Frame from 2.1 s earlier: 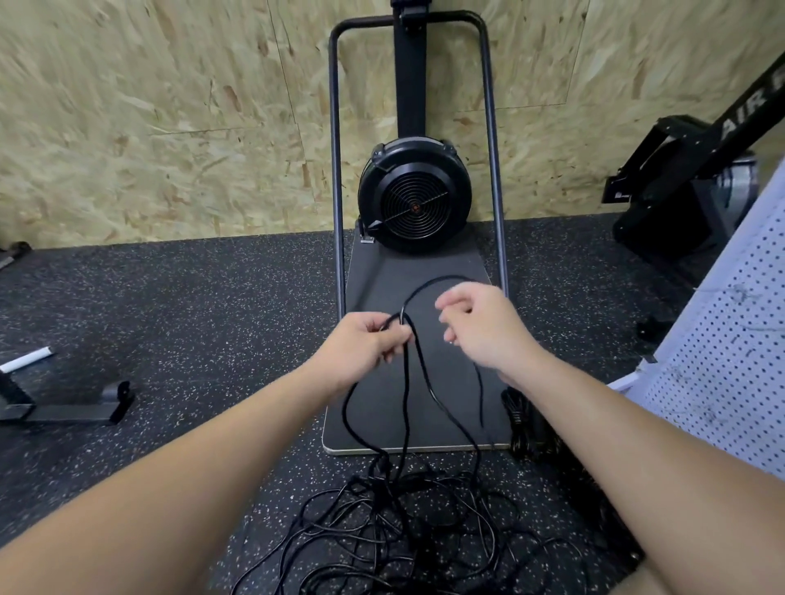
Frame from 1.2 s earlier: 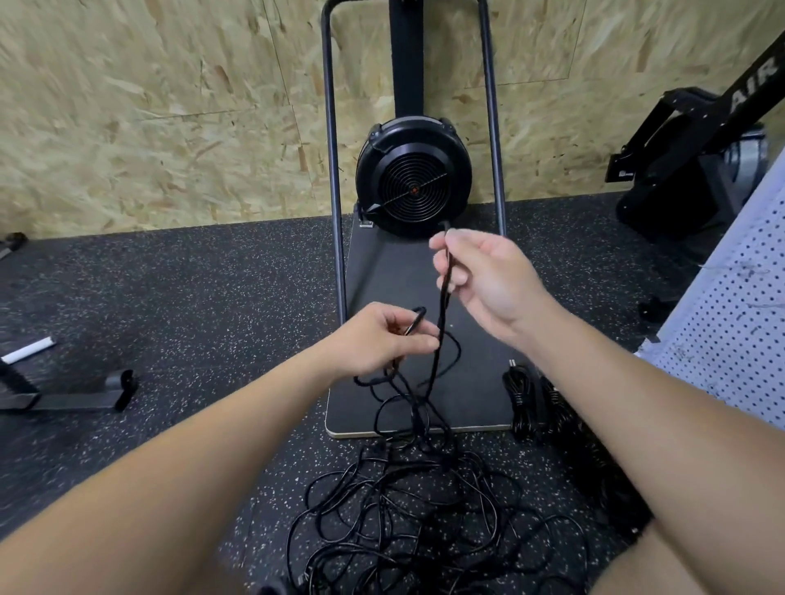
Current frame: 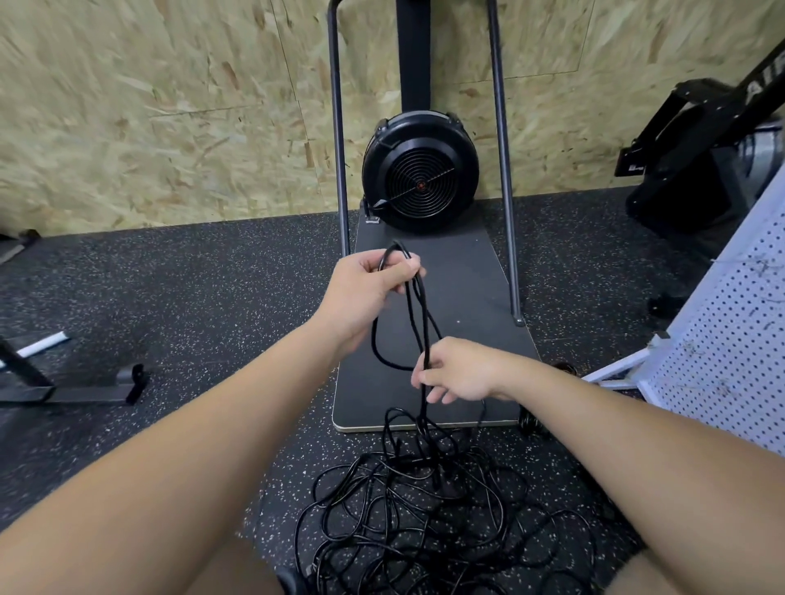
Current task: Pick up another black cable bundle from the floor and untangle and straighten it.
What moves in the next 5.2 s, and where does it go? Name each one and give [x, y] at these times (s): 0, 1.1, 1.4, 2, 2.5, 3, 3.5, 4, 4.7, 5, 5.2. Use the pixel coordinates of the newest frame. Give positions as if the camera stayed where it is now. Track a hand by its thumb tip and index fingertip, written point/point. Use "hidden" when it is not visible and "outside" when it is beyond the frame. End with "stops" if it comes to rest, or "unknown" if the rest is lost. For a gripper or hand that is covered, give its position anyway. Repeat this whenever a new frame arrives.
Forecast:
black power cable: [421, 337] [420, 353] [436, 364] [432, 352] [449, 345] [442, 355] [432, 351] [440, 366] [425, 362] [436, 352] [441, 356]
left hand: [415, 265]/[416, 273] [420, 279]/[422, 292] [420, 325]/[429, 320] [436, 291]/[425, 308] [426, 327]/[435, 320] [423, 304]/[415, 321] [374, 328]/[389, 329] [435, 353]/[452, 347] [415, 279]/[423, 286] [411, 327]/[435, 313] [440, 338]/[444, 341]
right hand: [422, 374]/[419, 386] [433, 340]/[431, 347] [475, 248]/[454, 253] [447, 298]/[443, 291] [463, 262]/[449, 272] [468, 275]/[461, 292] [495, 255]/[492, 277] [474, 235]/[467, 250] [434, 333]/[430, 344] [472, 240]/[462, 242] [472, 244]/[458, 247]

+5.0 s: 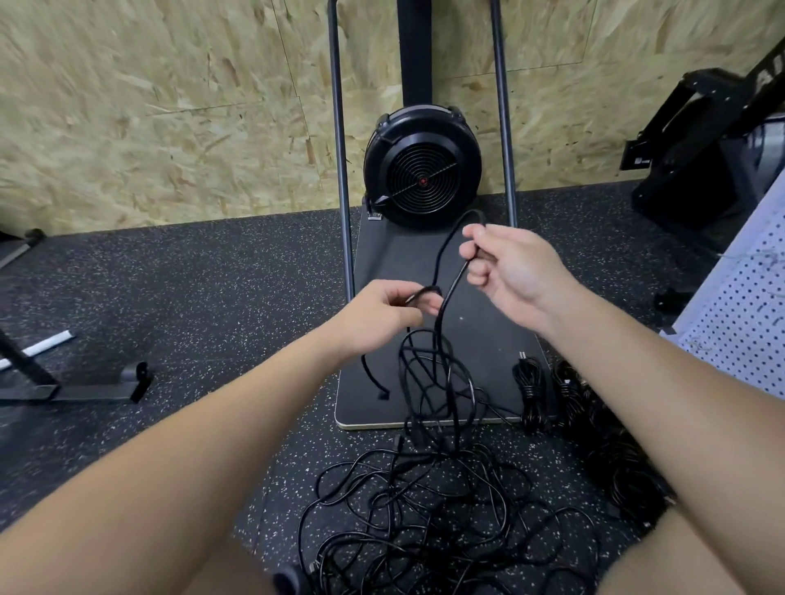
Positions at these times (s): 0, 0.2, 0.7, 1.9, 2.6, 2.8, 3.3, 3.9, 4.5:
black power cable: [437, 350] [442, 354] [425, 342] [427, 348] [430, 360] [418, 354] [407, 345] [463, 335] [431, 345]
left hand: [412, 324]/[436, 309] [441, 335]/[446, 338] [419, 263]/[412, 285] [427, 270]/[417, 287] [426, 301]/[425, 309] [415, 269]/[416, 279] [399, 268]/[407, 259] [459, 356]/[464, 349] [413, 262]/[417, 281]
right hand: [474, 236]/[463, 238] [473, 240]/[459, 242] [433, 363]/[431, 363] [438, 360]/[428, 352] [451, 264]/[438, 267] [456, 336]/[421, 323] [414, 362]/[412, 365] [481, 223]/[464, 212] [443, 348]/[448, 355]

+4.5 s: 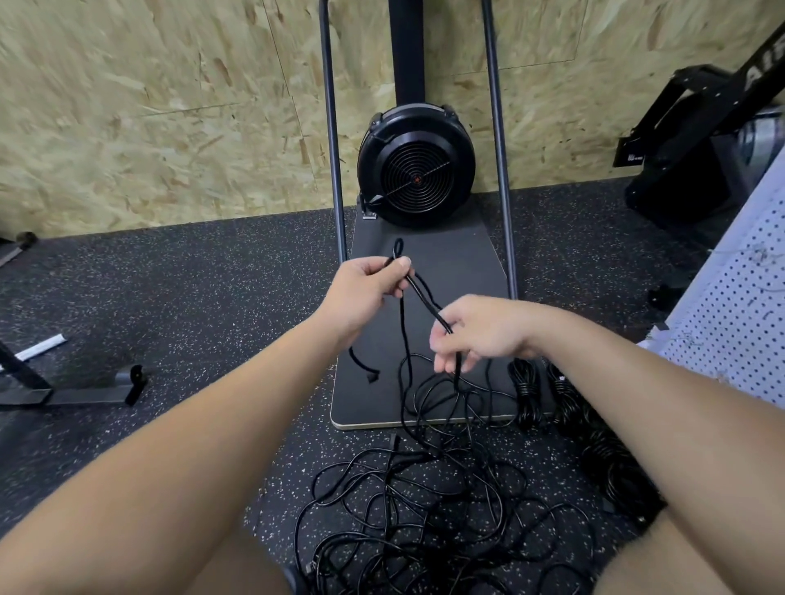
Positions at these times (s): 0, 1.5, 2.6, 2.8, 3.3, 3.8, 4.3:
black power cable: [423, 343] [416, 351] [433, 348] [437, 339] [442, 342] [433, 342] [436, 320]
left hand: [405, 261]/[409, 280] [409, 269]/[415, 289] [392, 280]/[407, 295] [362, 309]/[400, 278] [389, 346]/[393, 350] [421, 312]/[417, 298] [399, 265]/[414, 277]
right hand: [435, 346]/[440, 353] [439, 271]/[433, 290] [445, 270]/[436, 281] [475, 246]/[460, 249] [481, 270]/[475, 279] [435, 325]/[436, 331] [469, 275]/[453, 286]

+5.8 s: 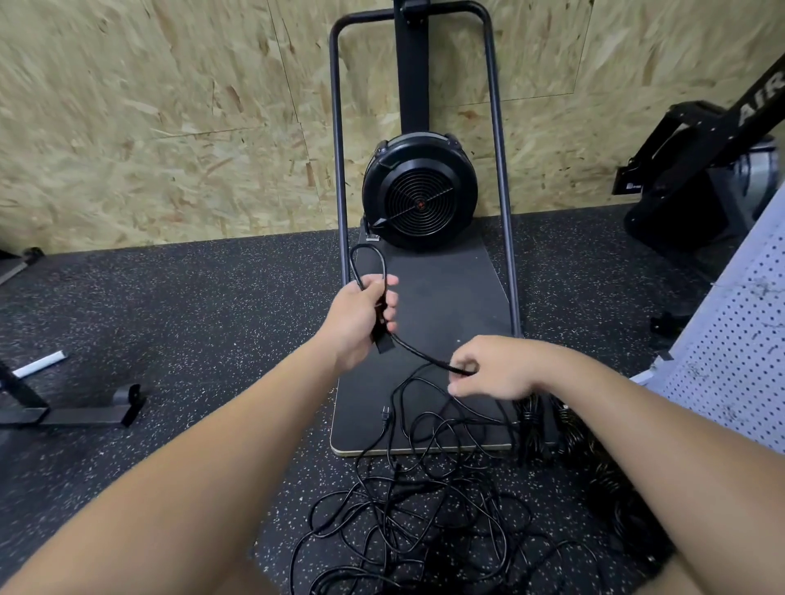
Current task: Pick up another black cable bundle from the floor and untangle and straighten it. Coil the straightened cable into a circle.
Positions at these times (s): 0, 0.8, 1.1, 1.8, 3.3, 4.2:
black power cable: [395, 337] [422, 337] [427, 337] [458, 331] [390, 311] [411, 312]
left hand: [380, 288]/[393, 286] [422, 333]/[439, 325] [454, 337]/[449, 341] [484, 339]/[482, 358] [398, 297]/[386, 315] [429, 308]/[417, 328]
right hand: [450, 390]/[465, 391] [449, 310]/[452, 310] [454, 288]/[454, 304] [470, 261]/[464, 276] [438, 352]/[456, 363] [461, 307]/[461, 325]

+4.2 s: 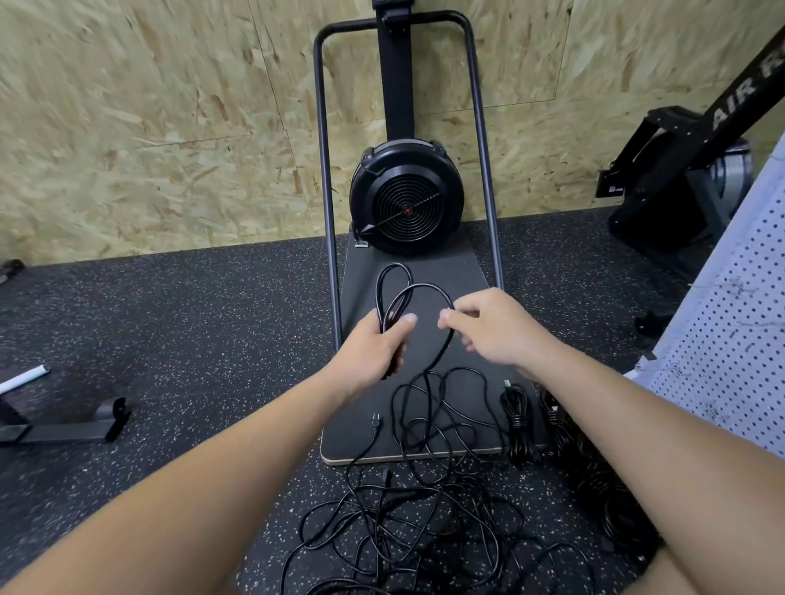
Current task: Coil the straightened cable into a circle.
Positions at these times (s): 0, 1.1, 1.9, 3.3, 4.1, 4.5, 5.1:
black power cable: [395, 319] [367, 296] [398, 318] [361, 292] [373, 308] [410, 328] [421, 329]
left hand: [413, 314]/[401, 335] [384, 289]/[386, 305] [412, 325]/[405, 336] [379, 293]/[377, 305] [399, 318]/[390, 318] [434, 321]/[425, 358] [449, 339]/[432, 356]
right hand: [444, 313]/[444, 331] [414, 388]/[417, 381] [444, 318]/[447, 319] [421, 380]/[420, 379] [444, 343]/[456, 361] [438, 285]/[437, 304] [459, 302]/[459, 291]

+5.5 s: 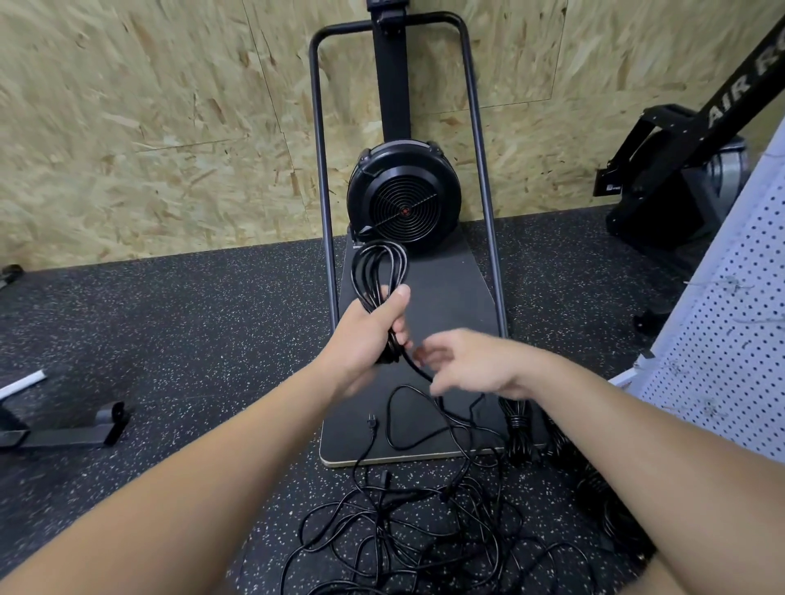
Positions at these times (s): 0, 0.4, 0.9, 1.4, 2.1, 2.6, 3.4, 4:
black power cable: [381, 298] [359, 296] [390, 325] [383, 318] [416, 331] [420, 332] [440, 339] [385, 285]
left hand: [409, 291]/[397, 314] [379, 293]/[372, 319] [411, 351]/[406, 350] [406, 320]/[403, 343] [442, 351]/[435, 365] [447, 358]/[426, 370] [472, 357]/[467, 373] [413, 288]/[405, 314]
right hand: [432, 392]/[414, 362] [402, 362]/[409, 370] [411, 312]/[409, 306] [428, 298]/[431, 320] [448, 281]/[454, 281] [422, 288]/[428, 304] [442, 250]/[432, 286] [435, 387]/[412, 372]

